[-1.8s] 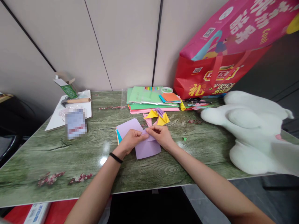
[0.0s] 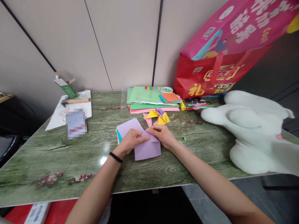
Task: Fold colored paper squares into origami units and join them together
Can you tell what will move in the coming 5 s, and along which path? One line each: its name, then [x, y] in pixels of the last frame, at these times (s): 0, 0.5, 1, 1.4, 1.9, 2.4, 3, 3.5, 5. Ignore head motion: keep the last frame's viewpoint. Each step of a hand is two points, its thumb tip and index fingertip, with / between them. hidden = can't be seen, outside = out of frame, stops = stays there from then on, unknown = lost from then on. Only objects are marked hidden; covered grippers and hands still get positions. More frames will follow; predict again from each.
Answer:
purple paper being folded: [148, 147] [148, 147] [148, 147] [148, 148] [147, 143] [146, 142] [145, 140] [145, 140] [151, 142]
left hand: [152, 138]/[138, 140] [153, 140]/[140, 143] [153, 140]/[141, 144] [153, 140]/[140, 144] [150, 134]/[135, 138] [148, 133]/[138, 139] [146, 131]/[142, 137] [146, 132]/[136, 138] [149, 132]/[143, 140]
right hand: [146, 130]/[148, 133] [145, 133]/[146, 133] [144, 135]/[145, 136] [145, 134]/[145, 135] [147, 129]/[148, 132] [147, 130]/[148, 131] [150, 130]/[147, 127] [152, 128]/[148, 124] [147, 130]/[148, 129]

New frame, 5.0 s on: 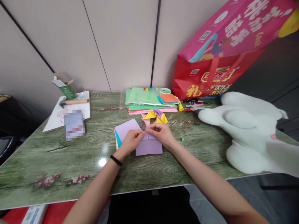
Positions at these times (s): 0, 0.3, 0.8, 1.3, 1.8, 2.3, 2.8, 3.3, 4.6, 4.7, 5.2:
purple paper being folded: [149, 143] [148, 143] [152, 136] [146, 145] [145, 146] [142, 137] [141, 135] [144, 126] [147, 117] stops
left hand: [147, 133]/[141, 141] [144, 134]/[140, 140] [139, 127]/[141, 130] [150, 136]/[139, 143] [151, 138]/[139, 144] [142, 129]/[136, 136] [142, 127]/[140, 132] [143, 128]/[138, 117] [144, 132]/[143, 125] [144, 133]/[143, 126] [142, 129]/[143, 128]
right hand: [145, 131]/[146, 130] [145, 131]/[146, 130] [153, 122]/[153, 123] [144, 132]/[145, 131] [146, 132]/[145, 128] [147, 130]/[146, 127] [146, 130]/[146, 126] [153, 126]/[148, 125] [147, 130]/[149, 129] [147, 130]/[149, 128] [148, 128]/[150, 127]

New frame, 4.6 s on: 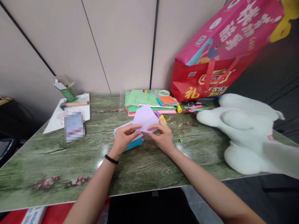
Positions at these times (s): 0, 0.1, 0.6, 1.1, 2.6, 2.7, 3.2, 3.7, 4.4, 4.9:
left hand: [143, 133]/[142, 127] [143, 134]/[142, 128] [141, 130]/[142, 129] [140, 129]/[138, 121] [140, 128]/[139, 125] [140, 129]/[139, 125] [140, 129]/[139, 126] [142, 133]/[141, 124] stops
right hand: [145, 132]/[148, 130] [146, 131]/[148, 129] [147, 129]/[149, 129] [147, 129]/[149, 129] [147, 129]/[153, 122] [148, 129]/[155, 120] [145, 131]/[152, 118] stops

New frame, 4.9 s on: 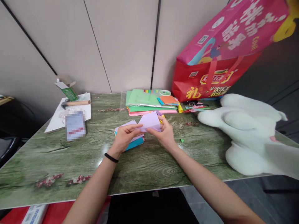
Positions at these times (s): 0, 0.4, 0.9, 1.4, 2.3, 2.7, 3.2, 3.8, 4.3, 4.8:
purple paper being folded: [149, 122] [149, 122] [150, 122] [149, 121] [149, 122] [150, 123] [147, 121] [144, 121] [142, 119] [148, 130]
left hand: [142, 131]/[143, 126] [143, 132]/[143, 125] [144, 130]/[143, 126] [143, 129]/[141, 125] [144, 130]/[142, 126] [145, 131]/[143, 127] [143, 130]/[140, 124] [141, 128]/[138, 123] [137, 126]/[134, 121] [145, 135]/[140, 119]
right hand: [147, 130]/[153, 117] [147, 130]/[153, 118] [148, 128]/[155, 118] [144, 134]/[147, 125] [144, 132]/[145, 127] [144, 133]/[145, 127] [146, 130]/[146, 128] [148, 128]/[150, 124] [152, 125]/[155, 120] [149, 127]/[154, 118]

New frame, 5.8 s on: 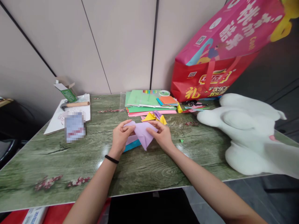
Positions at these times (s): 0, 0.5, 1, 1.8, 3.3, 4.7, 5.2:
purple paper being folded: [144, 133] [143, 139] [144, 139] [144, 140] [145, 144] stops
left hand: [137, 126]/[133, 120] [140, 128]/[137, 121] [143, 132]/[145, 127] [145, 133]/[144, 127] [147, 136]/[145, 135] [148, 138]/[143, 136] [148, 139]/[143, 137]
right hand: [147, 129]/[147, 123] [146, 131]/[145, 129] [148, 131]/[144, 127] [144, 134]/[145, 127] [145, 131]/[145, 130] [144, 136]/[142, 132] [144, 136]/[142, 132]

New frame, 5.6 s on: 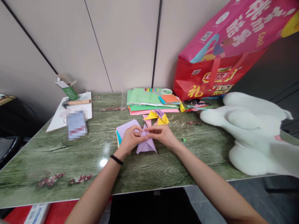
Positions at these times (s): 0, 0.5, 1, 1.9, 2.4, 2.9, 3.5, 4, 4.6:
left hand: [151, 138]/[143, 133] [151, 139]/[142, 132] [150, 140]/[143, 133] [151, 141]/[146, 135] [152, 144]/[147, 140] [153, 146]/[148, 143] [154, 147]/[148, 144] [151, 140]/[145, 136] [151, 139]/[144, 136]
right hand: [146, 136]/[144, 130] [146, 136]/[144, 130] [146, 137]/[143, 131] [146, 133]/[146, 128] [147, 132]/[146, 132] [146, 132]/[149, 135] [147, 129]/[150, 134] [146, 132]/[146, 132] [146, 131]/[145, 132]

